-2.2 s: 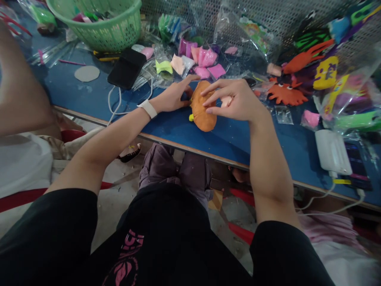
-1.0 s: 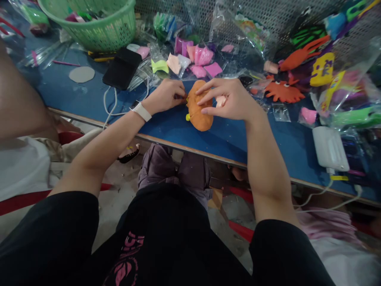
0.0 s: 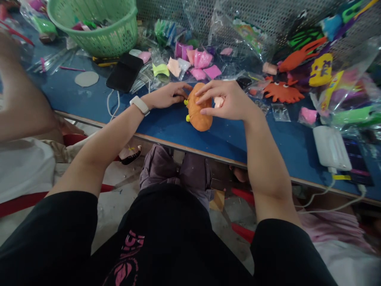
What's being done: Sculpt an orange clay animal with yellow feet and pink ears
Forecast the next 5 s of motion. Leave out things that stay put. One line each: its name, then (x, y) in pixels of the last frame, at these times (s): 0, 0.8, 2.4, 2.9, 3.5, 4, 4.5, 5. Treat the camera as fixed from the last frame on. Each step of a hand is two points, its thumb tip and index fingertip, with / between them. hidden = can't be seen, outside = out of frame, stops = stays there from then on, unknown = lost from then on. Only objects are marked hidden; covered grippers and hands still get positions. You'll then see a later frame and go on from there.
pale pink clay lump: (218, 102) (222, 97) (207, 71) (321, 44) (215, 73) (196, 63) (184, 60) (208, 78)
left hand: (188, 103)/(193, 94) (185, 89)/(189, 87) (213, 77)/(208, 80) (207, 74)/(206, 72) (212, 82)/(219, 72) (200, 57)/(193, 69) (197, 52)/(200, 57) (214, 79)/(207, 82)
right hand: (198, 114)/(196, 107) (211, 80)/(207, 93) (209, 81)/(203, 70) (334, 38)/(317, 36) (213, 78)/(215, 69) (235, 64)/(227, 57) unknown

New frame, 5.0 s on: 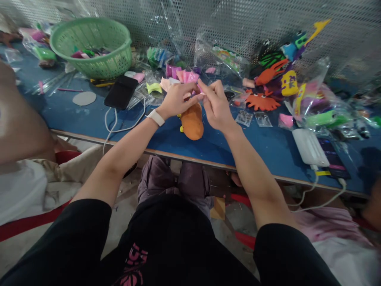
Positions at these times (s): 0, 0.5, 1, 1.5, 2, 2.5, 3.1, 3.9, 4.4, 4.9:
pale pink clay lump: (197, 95) (201, 91) (196, 94) (194, 94) (174, 79) (187, 91) (191, 96) stops
small pale pink clay ear piece: hidden hidden hidden hidden (228, 80) (210, 92) (204, 91) (202, 94) stops
left hand: (202, 95)/(197, 97) (199, 88)/(199, 92) (201, 91)/(199, 99) (205, 91)/(203, 97) (184, 74)/(177, 86) (199, 92)/(197, 92) (203, 95)/(200, 96) (203, 94)/(206, 93) (204, 96)/(205, 93) (203, 97)/(208, 92)
right hand: (202, 98)/(194, 83) (204, 96)/(200, 88) (201, 98)/(198, 92) (201, 99)/(199, 91) (232, 82)/(221, 73) (205, 94)/(206, 87) (205, 93)/(201, 91) (204, 94)/(199, 98) (204, 97)/(201, 96) (204, 95)/(202, 99)

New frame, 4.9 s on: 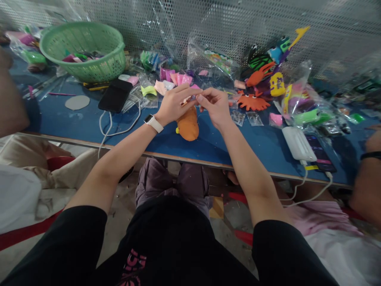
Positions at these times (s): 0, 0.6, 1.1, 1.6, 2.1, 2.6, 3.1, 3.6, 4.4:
pale pink clay lump: (186, 99) (185, 97) (185, 95) stops
right hand: (198, 97)/(196, 100) (200, 95)/(196, 90) stops

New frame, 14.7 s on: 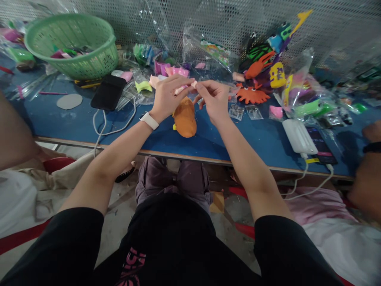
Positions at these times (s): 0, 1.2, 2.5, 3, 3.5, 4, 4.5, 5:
right hand: (195, 87)/(187, 84) (193, 87)/(188, 78) (199, 89)/(193, 77) (200, 85)/(192, 83) (198, 85)/(188, 83) (199, 85)/(189, 80) (197, 88)/(190, 79) (191, 90)/(190, 82)

